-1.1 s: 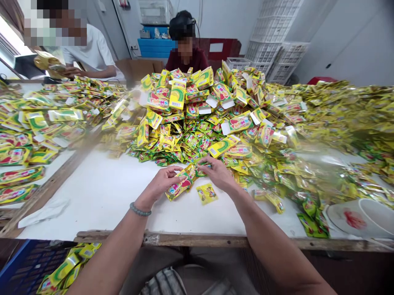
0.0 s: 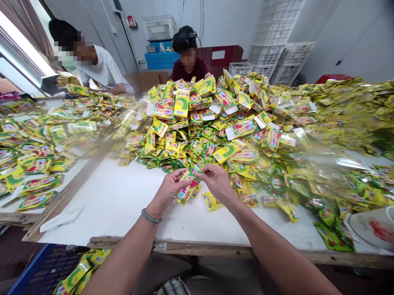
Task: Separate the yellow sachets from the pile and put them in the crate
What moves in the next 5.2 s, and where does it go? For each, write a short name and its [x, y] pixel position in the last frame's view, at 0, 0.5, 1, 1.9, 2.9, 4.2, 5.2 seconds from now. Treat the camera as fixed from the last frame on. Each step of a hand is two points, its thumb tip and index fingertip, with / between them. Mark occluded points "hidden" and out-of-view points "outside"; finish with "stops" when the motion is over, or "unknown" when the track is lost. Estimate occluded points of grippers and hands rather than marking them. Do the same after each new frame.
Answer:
yellow printed carton: [228, 152] [228, 152] [228, 152] [228, 152] [228, 152] [230, 149] [184, 175]
left hand: [194, 179]/[192, 170] [199, 182]/[198, 176] [194, 173]/[189, 167] [197, 176]/[193, 169] [188, 171]/[189, 167] [131, 204]/[126, 190] [183, 165]/[195, 170]
right hand: [197, 171]/[202, 174] [195, 177]/[193, 170] [193, 173]/[193, 177] [198, 173]/[196, 176] [197, 173]/[193, 180] [223, 162]/[220, 151] [195, 176]/[191, 162]

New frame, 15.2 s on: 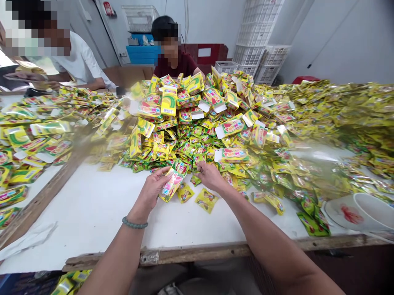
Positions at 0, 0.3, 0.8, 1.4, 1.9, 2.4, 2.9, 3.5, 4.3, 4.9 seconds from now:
yellow printed carton: [172, 184] [171, 186] [170, 185] [176, 187] [177, 185] [174, 186] [179, 195] [177, 189] [174, 191] [165, 184]
small yellow-green sachet: [200, 164] [199, 164] [193, 170] hidden hidden [200, 164] [192, 177] [186, 174] hidden hidden
left hand: [175, 175]/[173, 168] [176, 178]/[172, 170] [173, 174]/[170, 166] [178, 175]/[176, 168] [180, 176]/[177, 168] [180, 177]/[175, 169] [185, 183]/[186, 177] [180, 178]/[181, 172] [178, 180]/[177, 173] [169, 175]/[165, 169]
right hand: [197, 172]/[198, 173] [197, 168]/[199, 165] [192, 169]/[196, 167] [186, 174]/[191, 177] [187, 171]/[188, 172] [201, 159]/[201, 163] [192, 169]/[191, 174] [187, 170]/[191, 172] [198, 156]/[201, 157] [186, 187]/[191, 185]

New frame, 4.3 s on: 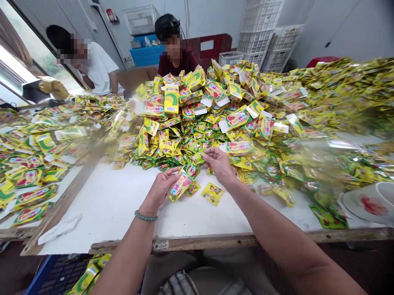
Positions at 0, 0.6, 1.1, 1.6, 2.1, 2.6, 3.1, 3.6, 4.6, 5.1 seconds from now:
yellow printed carton: [180, 185] [171, 179] [179, 184] [187, 191] [181, 184] [181, 184] [178, 175] [181, 180] [176, 183] [165, 196]
small yellow sachet: [193, 188] [191, 181] [201, 163] [196, 176] [187, 167] hidden hidden hidden hidden hidden
left hand: [183, 174]/[183, 169] [175, 170]/[172, 165] [183, 174]/[181, 169] [193, 183]/[192, 176] [186, 176]/[185, 168] [187, 177]/[186, 169] [178, 166]/[171, 158] [184, 171]/[181, 164] [177, 168]/[173, 165] [169, 181]/[168, 175]
right hand: [202, 151]/[205, 152] [192, 182]/[197, 180] [199, 160]/[196, 159] [194, 176]/[193, 174] [189, 169]/[194, 171] [185, 172]/[188, 180] [185, 169]/[188, 159] [184, 170]/[186, 168] [184, 170]/[180, 173] [182, 174]/[179, 176]

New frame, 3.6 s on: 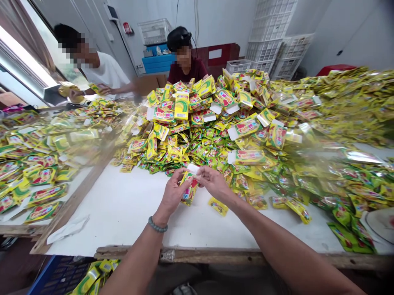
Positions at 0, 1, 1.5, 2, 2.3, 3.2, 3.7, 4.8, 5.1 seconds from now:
yellow printed carton: [188, 187] [184, 190] [172, 203] hidden hidden hidden hidden hidden hidden
small green and red sachet: hidden hidden hidden [219, 167] [218, 172] [214, 176] [210, 181] [211, 179] [212, 177]
left hand: [193, 178]/[189, 171] [186, 175]/[181, 171] [177, 188]/[176, 181] [160, 210]/[156, 212] [218, 174]/[214, 172] [213, 174]/[210, 176] [216, 177]/[210, 178] [206, 172]/[205, 178] [212, 172]/[207, 177]
right hand: [193, 177]/[194, 175] [193, 177]/[188, 180] [190, 181]/[187, 183] [221, 168]/[217, 165] [217, 172]/[220, 167] [212, 179]/[215, 176] [217, 179]/[217, 181] [212, 178]/[212, 175] [215, 177]/[214, 178]

